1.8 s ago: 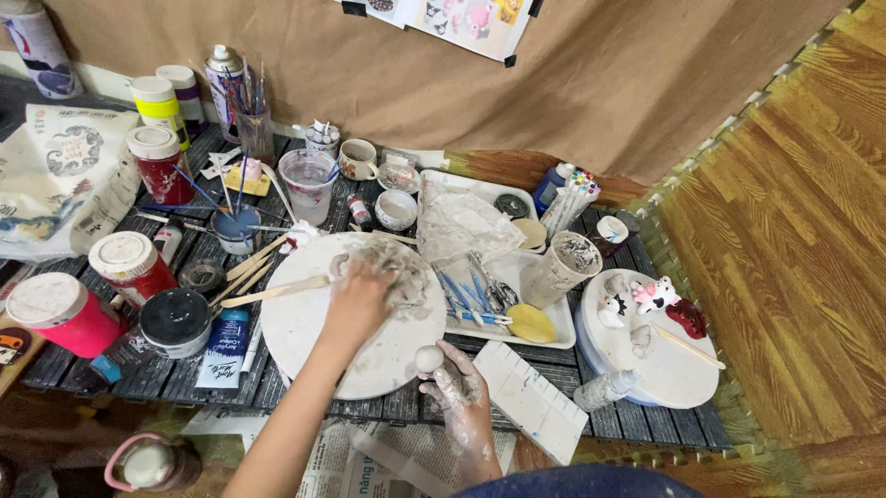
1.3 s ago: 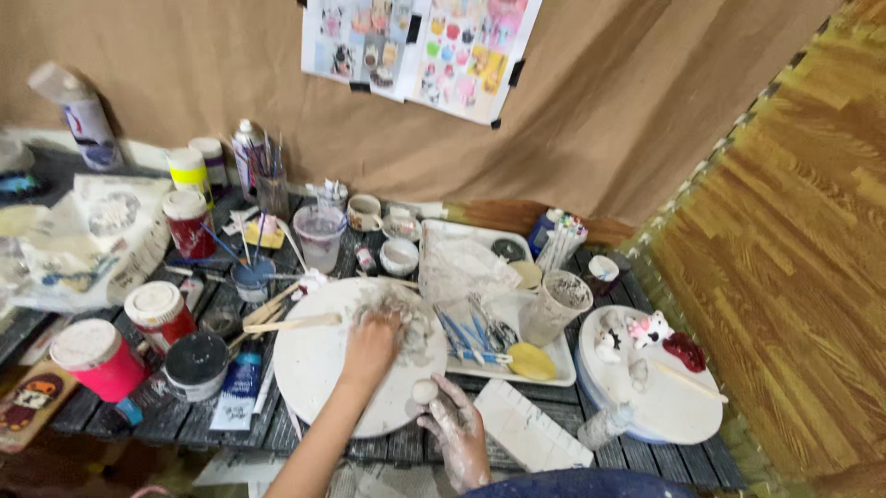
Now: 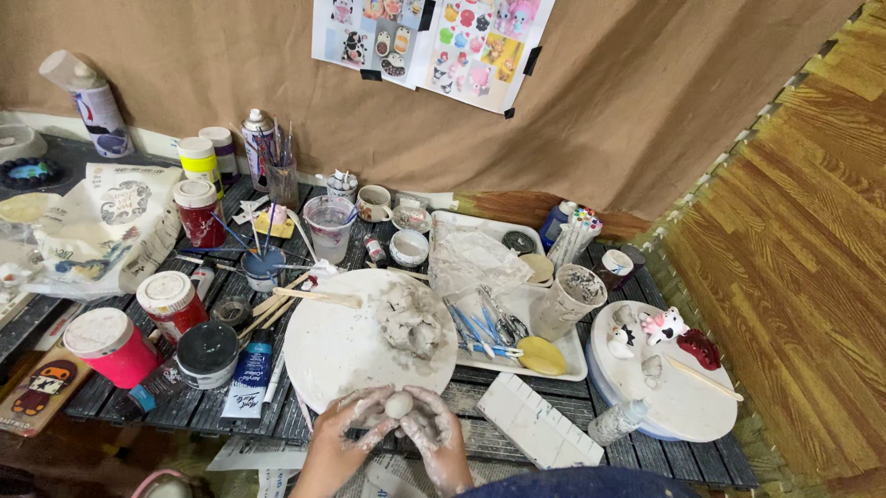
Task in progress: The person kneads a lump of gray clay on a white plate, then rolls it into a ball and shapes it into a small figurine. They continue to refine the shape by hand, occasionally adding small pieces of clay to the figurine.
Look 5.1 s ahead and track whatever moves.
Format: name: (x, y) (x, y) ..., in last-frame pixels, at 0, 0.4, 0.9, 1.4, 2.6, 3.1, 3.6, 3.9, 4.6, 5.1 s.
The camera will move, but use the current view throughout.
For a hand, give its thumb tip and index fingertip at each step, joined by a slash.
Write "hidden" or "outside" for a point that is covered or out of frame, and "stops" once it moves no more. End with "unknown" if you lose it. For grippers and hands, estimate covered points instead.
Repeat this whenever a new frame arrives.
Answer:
small gray clay ball: (399, 404) (404, 402) (403, 413) (409, 412) (404, 423) stops
left hand: (390, 429)/(385, 389) (390, 427)/(388, 394) (394, 435)/(390, 395) (402, 433)/(393, 394) (399, 447)/(392, 402) (399, 451)/(381, 392) (404, 449)/(378, 401) (398, 449)/(374, 399) (395, 440)/(377, 389) (397, 441)/(390, 404)
right hand: (403, 417)/(406, 389) (403, 417)/(409, 386) (405, 427)/(411, 397) (408, 427)/(415, 394) (409, 422)/(409, 401) (398, 431)/(402, 406) (390, 440)/(395, 408) (391, 454)/(407, 405) (406, 435)/(415, 406) (406, 440)/(424, 393)

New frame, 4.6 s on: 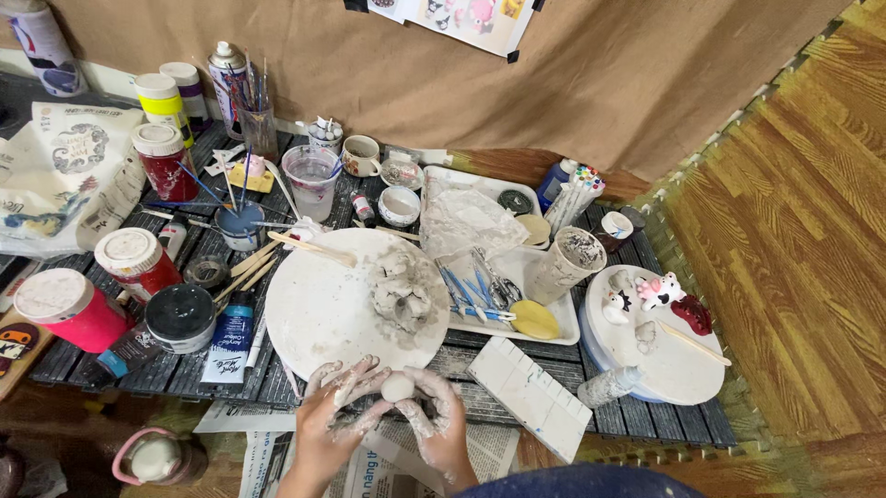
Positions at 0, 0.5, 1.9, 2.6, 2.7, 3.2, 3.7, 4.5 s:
small gray clay ball: (397, 387) (392, 391) (394, 387) (386, 396) (386, 392) (383, 396) (380, 401) (386, 391)
left hand: (388, 408)/(369, 358) (391, 410)/(383, 373) (398, 424)/(366, 371) (388, 423)/(385, 381) (384, 420)/(382, 383) (385, 417)/(375, 373) (392, 423)/(372, 377) (390, 416)/(368, 365)
right hand: (399, 401)/(408, 372) (399, 407)/(418, 359) (398, 402)/(401, 372) (389, 410)/(398, 371) (388, 405)/(396, 375) (391, 399)/(392, 372) (394, 403)/(393, 383) (379, 408)/(394, 376)

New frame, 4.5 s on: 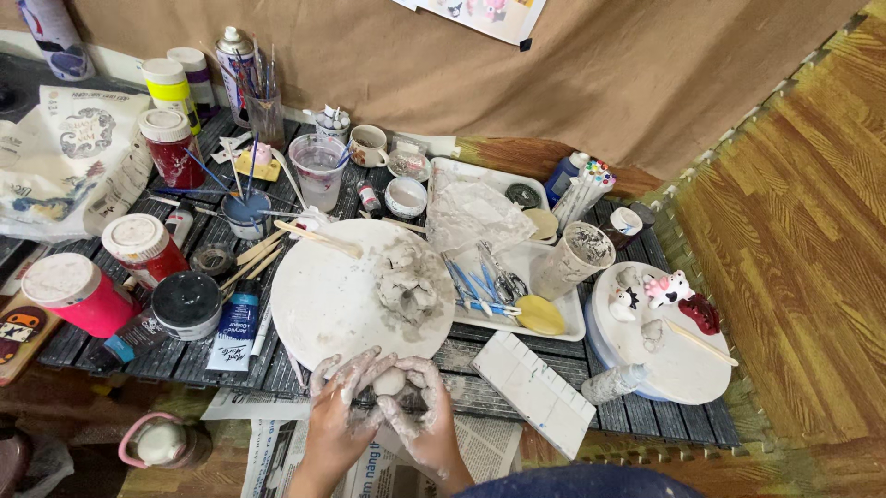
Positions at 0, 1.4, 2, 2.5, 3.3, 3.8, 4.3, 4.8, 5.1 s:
small gray clay ball: (389, 382) (391, 390) (384, 391) (389, 387) (398, 388) stops
left hand: (392, 407)/(371, 356) (403, 413)/(381, 367) (397, 405)/(373, 362) (402, 405)/(373, 353) (390, 415)/(380, 364) (397, 417)/(391, 378) (400, 416)/(391, 376) (396, 406)/(393, 378) (394, 409)/(392, 384)
right hand: (382, 399)/(397, 367) (410, 384)/(402, 371) (407, 398)/(396, 379) (413, 390)/(403, 364) (393, 402)/(408, 368) (413, 389)/(392, 378) stops

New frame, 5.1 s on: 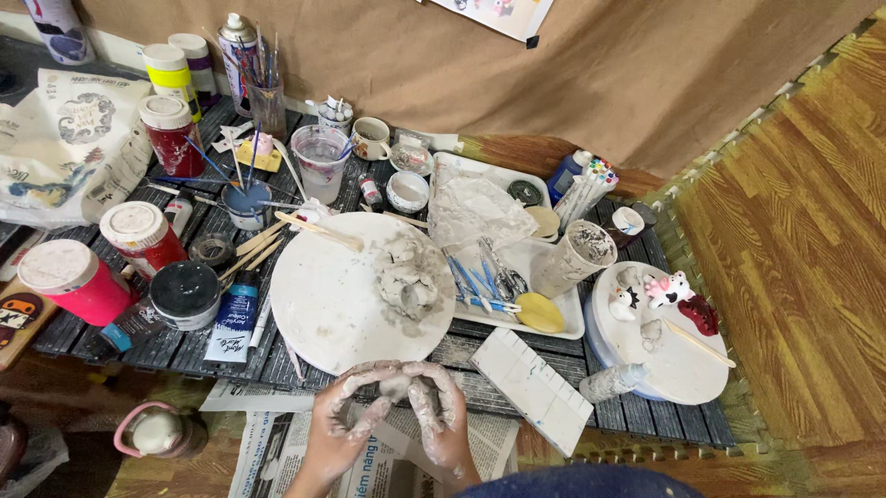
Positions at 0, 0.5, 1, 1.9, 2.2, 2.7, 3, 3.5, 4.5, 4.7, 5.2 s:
right hand: (413, 388)/(408, 371) (417, 383)/(415, 372) (417, 387)/(411, 367) (413, 388)/(409, 370) (417, 384)/(406, 371) (421, 379)/(410, 367) (411, 385)/(406, 375) (416, 384)/(406, 371) (401, 394)/(403, 370) (409, 388)/(414, 373) (415, 364)/(399, 360)

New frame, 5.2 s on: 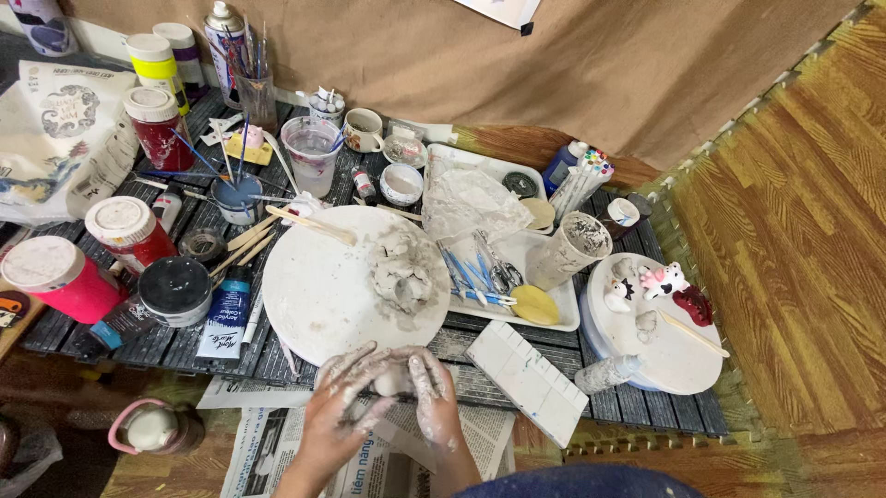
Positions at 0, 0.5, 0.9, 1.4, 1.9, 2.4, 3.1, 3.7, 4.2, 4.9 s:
small gray clay ball: (392, 379) (334, 324) (340, 324) stops
large rough lump of gray clay: (401, 274) (394, 269) (394, 255) (392, 254) (387, 260) (387, 260) (387, 260) (393, 271) (387, 265) (375, 360)
small soft piece of gray clay: hidden hidden hidden hidden hidden (378, 279) (342, 273) (346, 262) (326, 291) (382, 306)
left hand: (396, 405)/(389, 368) (349, 340)/(338, 308) (344, 320)/(337, 284) (323, 301)/(326, 281) (331, 296)/(335, 273) (398, 295)/(391, 247) (352, 276)/(360, 271) (356, 263)/(359, 237) (345, 284)/(346, 262) (378, 304)/(373, 279)
right hand: (412, 360)/(396, 356) (383, 277)/(396, 240) (378, 269)/(390, 247) (373, 264)/(409, 216) (458, 234)/(434, 200) (493, 288)/(461, 221) (425, 259)/(413, 245) (395, 280)/(409, 235) (394, 271)/(408, 226) (426, 287)/(393, 261)

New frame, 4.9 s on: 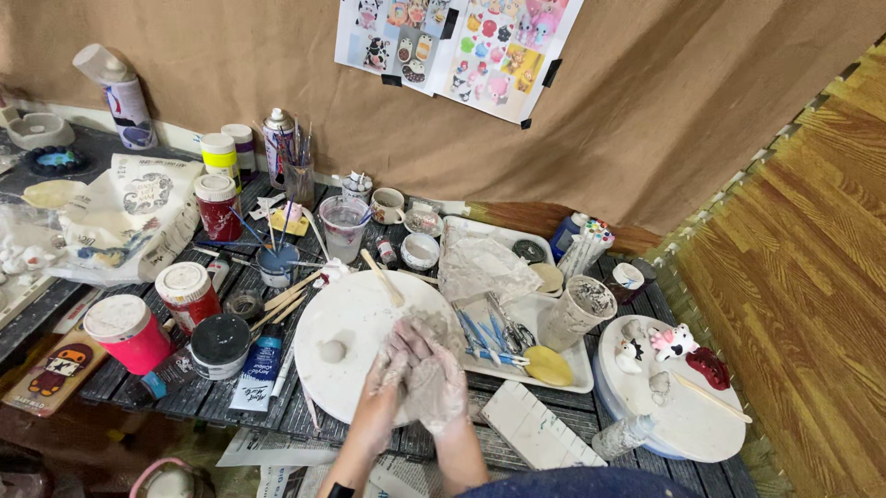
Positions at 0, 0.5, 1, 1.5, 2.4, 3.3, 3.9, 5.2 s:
small soft piece of gray clay: (403, 365) (390, 364) (392, 346) (396, 341) (404, 332) (395, 339) (399, 352) (390, 361)
left hand: (400, 363)/(395, 340) (387, 354)/(377, 338) (391, 354)/(381, 338) (421, 348)/(409, 310) (383, 314)/(394, 301) (392, 344)/(389, 328) (398, 367)/(377, 325) (394, 388)/(402, 355)
right hand: (444, 346)/(414, 322) (409, 342)/(378, 320) (422, 321)/(392, 323) (451, 310)/(412, 283) (426, 329)/(420, 328) (398, 332)/(399, 333) (399, 346)/(432, 313) (462, 380)/(455, 315)

